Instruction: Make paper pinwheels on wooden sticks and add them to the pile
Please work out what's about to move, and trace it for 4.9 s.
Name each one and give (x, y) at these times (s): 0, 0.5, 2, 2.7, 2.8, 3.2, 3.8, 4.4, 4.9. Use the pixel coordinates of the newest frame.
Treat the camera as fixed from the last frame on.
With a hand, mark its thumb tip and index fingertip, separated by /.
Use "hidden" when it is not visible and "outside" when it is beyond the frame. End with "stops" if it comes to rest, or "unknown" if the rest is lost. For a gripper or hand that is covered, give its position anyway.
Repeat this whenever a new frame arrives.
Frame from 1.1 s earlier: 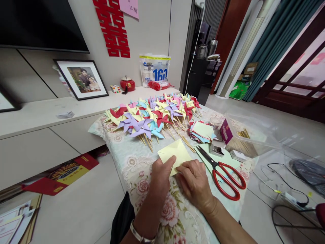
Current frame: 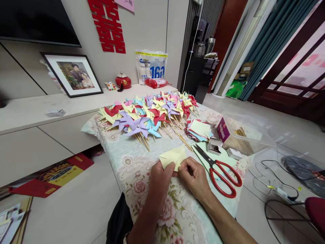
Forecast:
yellow pinwheel paper: (174, 158) (174, 159) (182, 169) (177, 164) (174, 162) (171, 160) (173, 162) stops
left hand: (176, 163)/(178, 161) (178, 163)/(178, 161) (180, 163)/(177, 160) (179, 168)/(180, 169) (176, 164)/(176, 167) (173, 162)/(169, 168) (176, 166)/(175, 172) (179, 168)/(178, 170) (179, 170)/(180, 168)
right hand: (181, 167)/(183, 173) (180, 166)/(182, 174) (183, 170)/(183, 150) (186, 165)/(187, 149) (188, 165)/(190, 151) (183, 175)/(176, 174) (184, 170)/(182, 174) stops

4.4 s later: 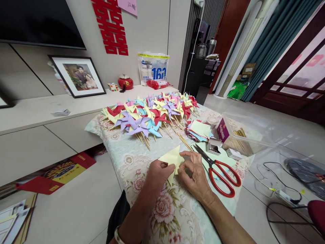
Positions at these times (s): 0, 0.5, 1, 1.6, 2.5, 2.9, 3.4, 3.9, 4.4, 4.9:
yellow pinwheel paper: (174, 161) (174, 161) (174, 161) (179, 170) (178, 182) (180, 172) (180, 169) (169, 160) (171, 160) (172, 163)
left hand: (178, 166)/(177, 169) (178, 168)/(180, 166) (177, 169)/(178, 164) (174, 174)/(176, 163) (172, 180)/(179, 169) (177, 161)/(171, 153) (183, 170)/(182, 173) (169, 160)/(167, 164) (172, 163)/(171, 166) (176, 167)/(175, 171)
right hand: (182, 168)/(181, 173) (182, 169)/(182, 174) (182, 169)/(182, 175) (188, 161)/(187, 145) (177, 181)/(176, 149) (180, 170)/(185, 145) (181, 167)/(186, 144) (182, 173)/(178, 167) (179, 173)/(177, 175) (182, 170)/(180, 174)

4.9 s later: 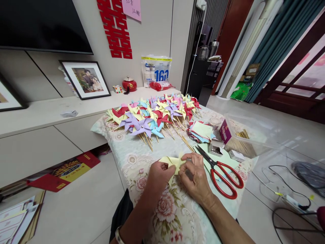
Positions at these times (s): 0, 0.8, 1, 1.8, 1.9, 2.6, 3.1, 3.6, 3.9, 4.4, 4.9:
yellow pinwheel paper: (174, 163) (173, 163) (175, 166) (175, 179) (176, 180) (181, 168) (180, 167) (169, 159) (172, 161) (176, 162) (177, 163)
left hand: (177, 167)/(177, 171) (176, 169)/(174, 173) (173, 169)/(172, 172) (169, 177)/(167, 173) (171, 177)/(168, 173) (181, 167)/(179, 164) (181, 166)/(180, 163) (171, 160)/(167, 163) (174, 163)/(172, 164) (176, 167)/(175, 165) (176, 167)/(175, 165)
right hand: (183, 170)/(182, 174) (182, 170)/(182, 174) (186, 166)/(186, 155) (176, 177)/(175, 152) (176, 178)/(175, 152) (183, 166)/(187, 145) (184, 165)/(187, 146) (180, 174)/(175, 174) (180, 172)/(179, 175) (183, 170)/(182, 174) (183, 169)/(183, 173)

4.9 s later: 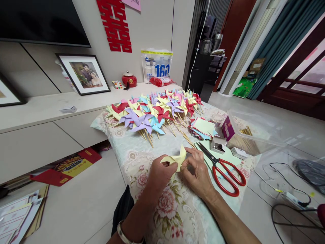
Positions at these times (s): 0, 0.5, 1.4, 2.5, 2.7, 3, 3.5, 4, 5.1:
yellow pinwheel paper: (178, 160) (178, 160) (181, 165) (180, 166) (181, 159) (174, 155) (174, 155) (174, 155) (171, 137)
left hand: (177, 164)/(176, 162) (177, 165)/(176, 164) (181, 167)/(181, 166) (179, 167)/(178, 166) (180, 161)/(179, 160) (175, 156)/(175, 154) (175, 156)/(175, 152) (175, 156)/(176, 153) (172, 139)/(171, 139)
right hand: (184, 166)/(184, 171) (184, 166)/(183, 171) (186, 163)/(187, 143) (197, 156)/(194, 149) (221, 144)/(218, 148) (220, 147)/(218, 151) (220, 146)/(218, 150) (223, 142)/(224, 146) (181, 138)/(180, 142)

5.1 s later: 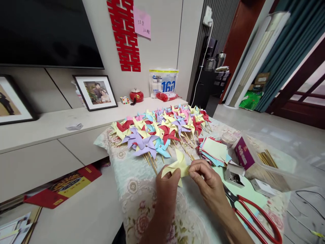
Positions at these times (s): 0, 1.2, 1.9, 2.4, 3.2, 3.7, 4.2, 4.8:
yellow pinwheel paper: (179, 166) (180, 169) (180, 169) (184, 170) (185, 170) (184, 170) (185, 171) (185, 173)
left hand: (181, 169)/(179, 168) (184, 173)/(183, 171) (185, 174)/(183, 174) (186, 173)/(184, 172) (184, 173)/(180, 176) (186, 174)/(182, 176) (190, 173)/(186, 171) (186, 173)/(183, 173)
right hand: (191, 170)/(190, 176) (186, 170)/(186, 175) (185, 171)/(186, 177) (185, 171)/(192, 150) (185, 172)/(190, 154) (186, 171)/(189, 156) (187, 171)/(188, 158) (258, 143)/(257, 142)

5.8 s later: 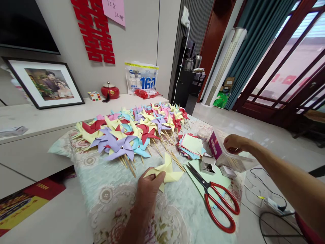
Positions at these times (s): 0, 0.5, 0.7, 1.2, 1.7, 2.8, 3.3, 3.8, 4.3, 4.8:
yellow pinwheel paper: (166, 171) (162, 171) (161, 171) (166, 169) (171, 175) (164, 209) (173, 189) (173, 188) stops
wooden stick: hidden hidden (164, 195) (161, 199) (161, 199) (157, 180) (163, 171) (169, 175) stops
left hand: (166, 171)/(163, 172) (161, 172)/(158, 169) (161, 171)/(156, 171) (168, 174)/(163, 175) (166, 177)/(169, 177) (156, 167)/(157, 165) (165, 172)/(165, 168) (169, 177)/(171, 174) stops

